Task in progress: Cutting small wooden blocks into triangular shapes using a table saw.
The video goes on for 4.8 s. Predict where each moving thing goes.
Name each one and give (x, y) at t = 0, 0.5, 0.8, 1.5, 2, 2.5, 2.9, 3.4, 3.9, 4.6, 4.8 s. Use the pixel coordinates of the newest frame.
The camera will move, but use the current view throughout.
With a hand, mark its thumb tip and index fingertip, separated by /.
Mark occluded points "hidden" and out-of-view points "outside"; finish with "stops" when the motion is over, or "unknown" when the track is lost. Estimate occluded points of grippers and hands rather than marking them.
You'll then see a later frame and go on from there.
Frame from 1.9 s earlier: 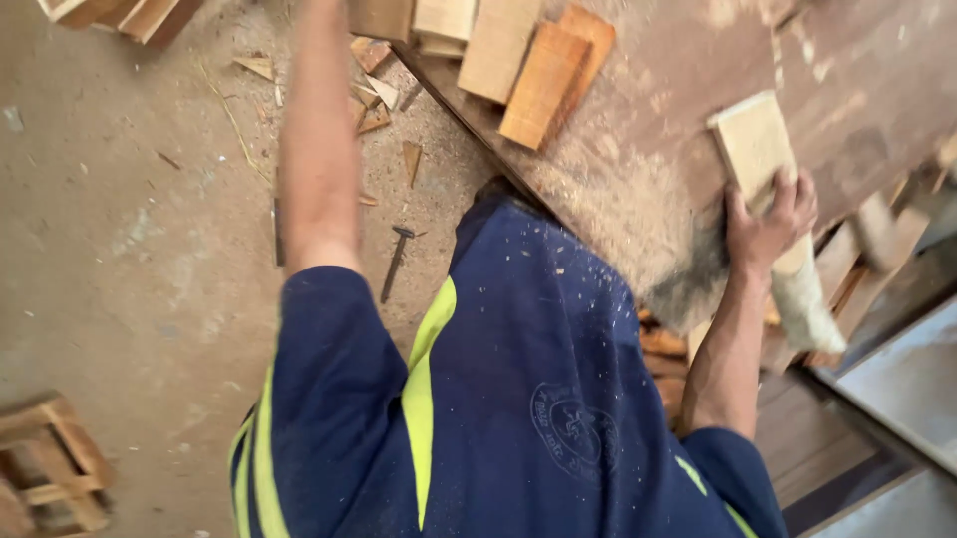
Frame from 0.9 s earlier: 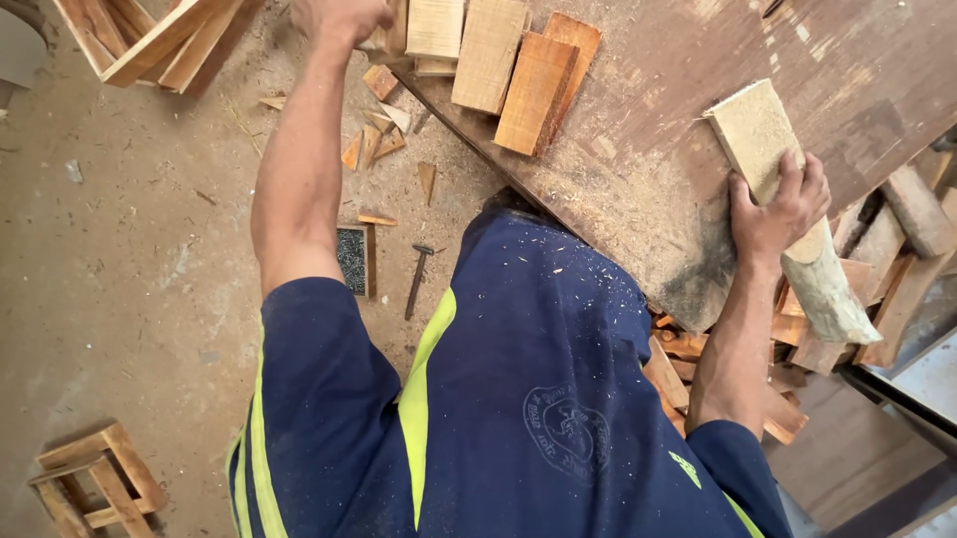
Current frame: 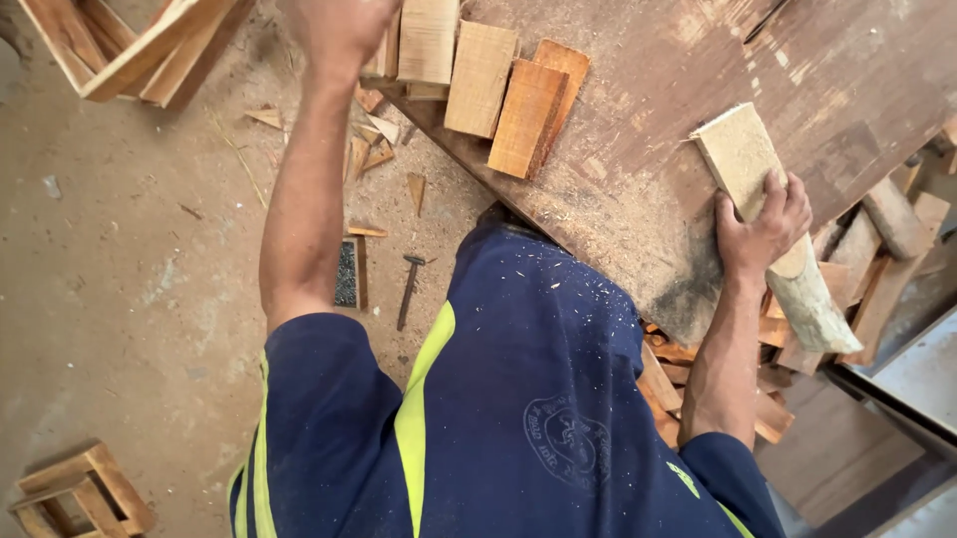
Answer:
long pale plank with bark end: (772, 227) (771, 226) (774, 224) (774, 228) (773, 229) (780, 228) (786, 219) (801, 148) (822, 120) (862, 88) (874, 78)
orange wood block: (526, 118) (526, 118) (526, 118) (526, 118) (559, 126) (577, 87) (546, 82) (622, 137) stops
pale wood block with knot: (418, 48) (480, 77) (485, 71) (440, 20) (440, 72) stops
left hand: (411, 11)/outside (497, 122)/(457, 57) (501, 119)/(462, 46) (460, 45)/outside (557, 123)/(526, 75) (586, 133)/(560, 54) (546, 121)/(529, 67) (688, 112)/(710, 74) (710, 80)/(738, 38) (746, 29)/outside (757, 24)/outside
right hand: (724, 202)/(771, 178) (724, 200)/(773, 174) (727, 197)/(778, 170) (726, 198)/(779, 173) (725, 197)/(778, 172) (730, 202)/(788, 172) (751, 241)/(801, 221) (773, 190)/(835, 152) (799, 158)/(861, 123) (834, 124)/(905, 96) (843, 116)/(918, 87)

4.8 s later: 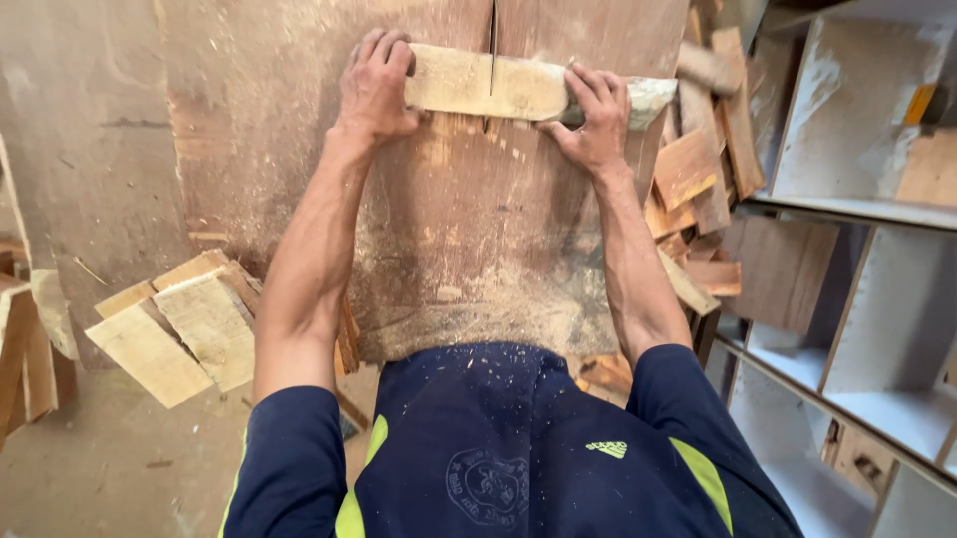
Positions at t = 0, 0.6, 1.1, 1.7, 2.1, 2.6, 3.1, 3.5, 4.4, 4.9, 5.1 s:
long pale plank with bark end: (531, 90) (599, 193) hidden hidden hidden hidden hidden hidden hidden hidden hidden
pale yellow wood block: hidden (415, 260) (471, 204) (486, 190) (485, 179) (488, 158) (485, 146) (483, 137) (509, 266) (352, 436) (242, 480)
left hand: (411, 106)/(406, 67) (378, 279)/(393, 242) (441, 202)/(446, 177) (454, 168)/(457, 159) (453, 162)/(459, 141) (456, 134)/(460, 122) (453, 126)/(458, 110) (451, 116)/(456, 100) (423, 389)/(405, 374) (357, 455)/(335, 438) (264, 480)/(236, 488)
right hand: (537, 126)/(569, 73) (559, 239)/(553, 196) (489, 262)/(492, 229) (511, 227)/(507, 204) (518, 218)/(510, 192) (516, 207)/(512, 176) (508, 194)/(507, 168) (509, 181)/(507, 158) (486, 295)/(526, 273) (408, 510)/(379, 466) (398, 483)/(380, 447)

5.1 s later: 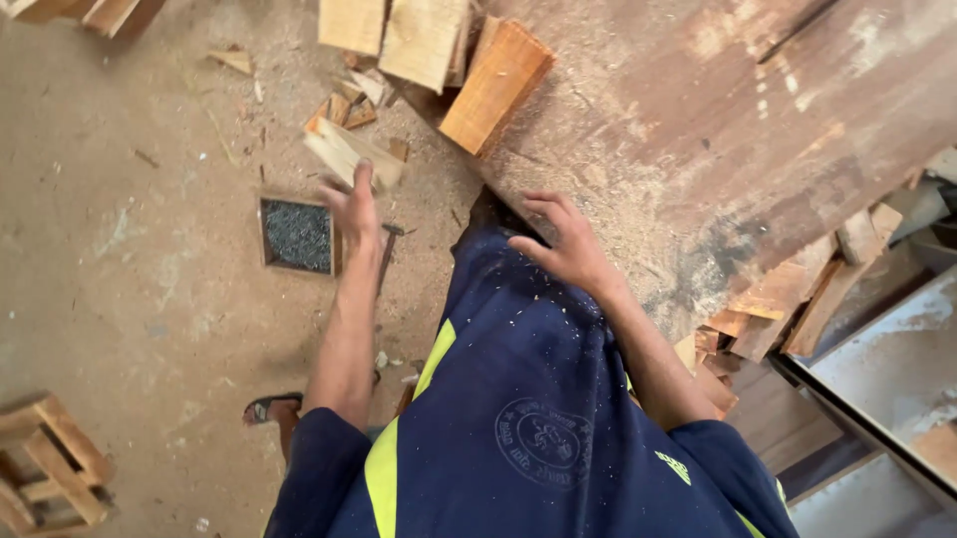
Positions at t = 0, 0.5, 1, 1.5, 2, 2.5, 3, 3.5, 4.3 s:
orange wood block: (496, 87) (576, 120) (686, 149) (719, 120) (737, 107) (753, 85) (748, 85) (774, 55) (798, 36)
left hand: (373, 166)/(331, 160) (563, 163)/(543, 127) (635, 182)/(665, 143) (661, 134)/(700, 108) (678, 101)/(706, 94) (693, 80)/(716, 76) (701, 81)/(716, 78) (721, 46)/(742, 43) (739, 24)/(764, 28)
right hand: (513, 247)/(525, 203) (601, 222)/(620, 199) (690, 188)/(748, 138) (728, 144)/(756, 116) (755, 120)/(788, 100) (773, 101)/(797, 80) (769, 101)/(786, 82) (806, 65)/(829, 50) (823, 51)/(840, 32)

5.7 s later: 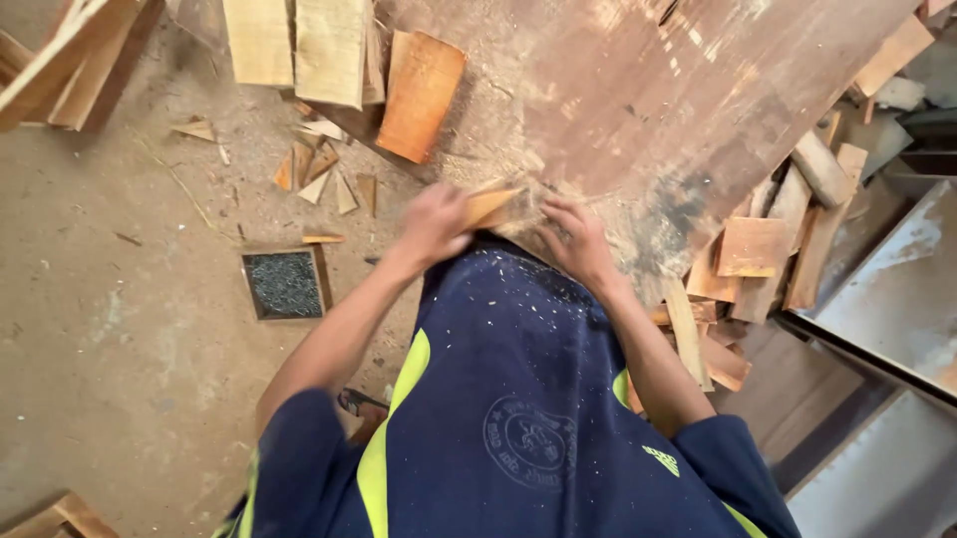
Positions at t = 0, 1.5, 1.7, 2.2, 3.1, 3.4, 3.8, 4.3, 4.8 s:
orange wood block: (422, 97) (606, 126) (615, 110) (616, 113) (649, 69) (656, 59) (661, 53) (608, 143) (472, 233)
left hand: (461, 228)/(462, 191) (572, 131)/(603, 114) (589, 116)/(621, 89) (590, 109)/(619, 83) (615, 60)/(645, 39) (613, 51)/(646, 31) (616, 49)/(644, 33) (552, 172)/(546, 147) (465, 259)/(472, 225)
right hand: (537, 225)/(541, 205) (646, 134)/(665, 98) (660, 110)/(678, 82) (675, 96)/(688, 75) (711, 48)/(727, 24) (712, 39)/(727, 15) (712, 34)/(720, 19) (639, 166)/(655, 142) (513, 259)/(513, 234)

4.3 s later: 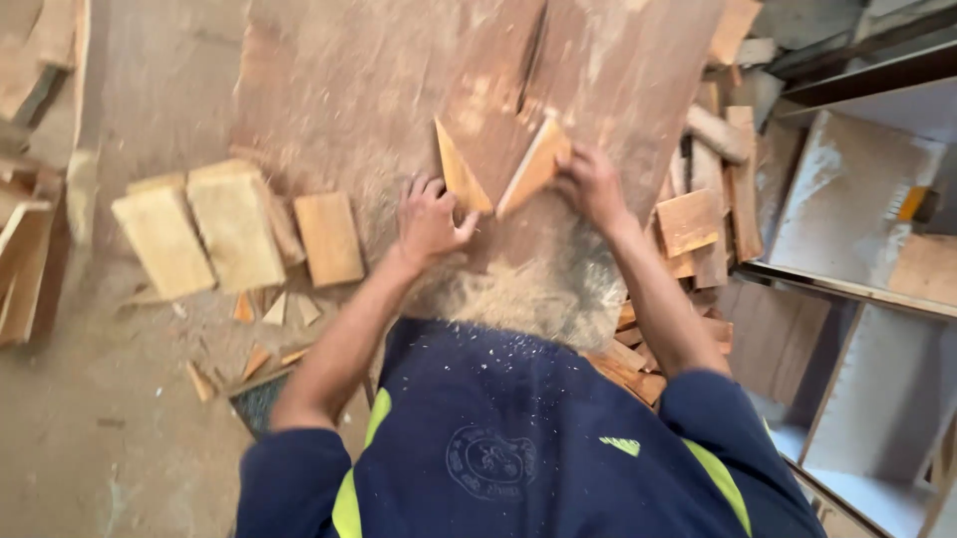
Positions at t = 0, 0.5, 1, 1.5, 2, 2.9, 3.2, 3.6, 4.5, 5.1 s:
orange wood block: (523, 169) (419, 298) hidden hidden hidden hidden hidden hidden hidden hidden
tan wood block: (329, 239) (329, 239) (333, 195) (516, 146) (527, 95) (536, 55) (535, 49) (535, 44) (317, 300) hidden
pale wood block with knot: (236, 230) (236, 230) (236, 230) (236, 230) (236, 230) (236, 230) (236, 230) (236, 230) (236, 230) (376, 196)
left hand: (473, 216)/(460, 195) (420, 319)/(416, 286) (375, 228)/(337, 207) (480, 178)/(489, 157) (484, 121)/(496, 110) (489, 87)/(508, 68) (489, 81)/(507, 61) (485, 65)/(509, 51) (333, 314)/(301, 284) (367, 211)/(366, 196)
right hand: (550, 187)/(555, 162) (466, 305)/(458, 282) (483, 281)/(482, 258) (535, 158)/(538, 128) (550, 105)/(549, 80) (565, 62)/(564, 40) (564, 53)/(562, 36) (564, 44)/(561, 27) (428, 299)/(421, 275) (482, 247)/(489, 219)

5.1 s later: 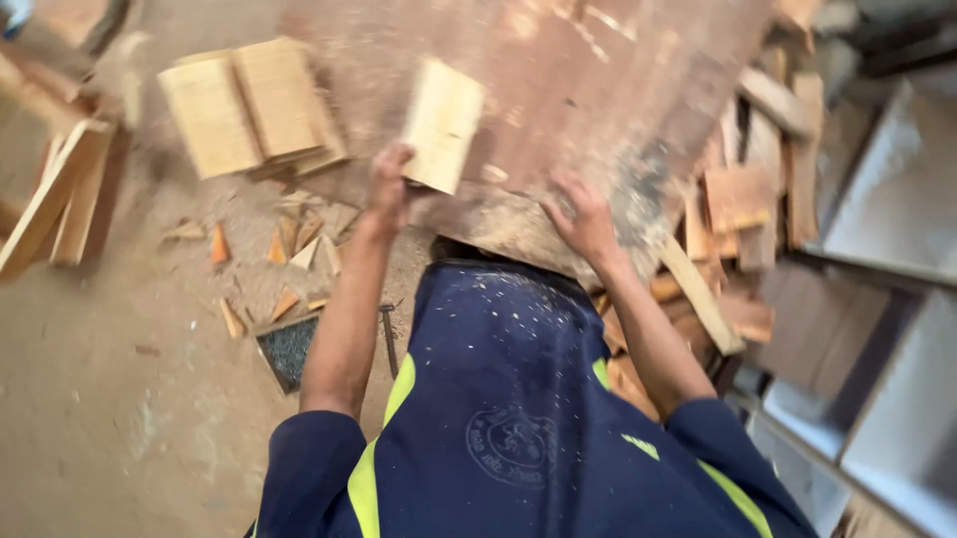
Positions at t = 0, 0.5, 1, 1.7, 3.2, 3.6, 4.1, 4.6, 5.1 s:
pale wood block with knot: (443, 126) (581, 106) (591, 61) (601, 38) outside (559, 76) (361, 255) hidden hidden
light tan wood block: (280, 99) (280, 99) (280, 99) (280, 99) (280, 99) (280, 99) (280, 99) (301, 98) (553, 157)
left hand: (421, 154)/(420, 139) (528, 164)/(541, 128) (536, 109)/(559, 74) (537, 69)/(563, 52) (546, 27)/(575, 7) (496, 128)/(508, 96) (364, 262)/(347, 227) (346, 140)/(309, 110) (519, 193)/(533, 156)
right hand: (542, 207)/(554, 175) (582, 145)/(596, 99) (602, 85)/(613, 50) (611, 64)/(629, 31) (625, 15)/outside (584, 99)/(598, 62) (472, 252)/(469, 221) (518, 236)/(525, 207) (559, 182)/(579, 136)

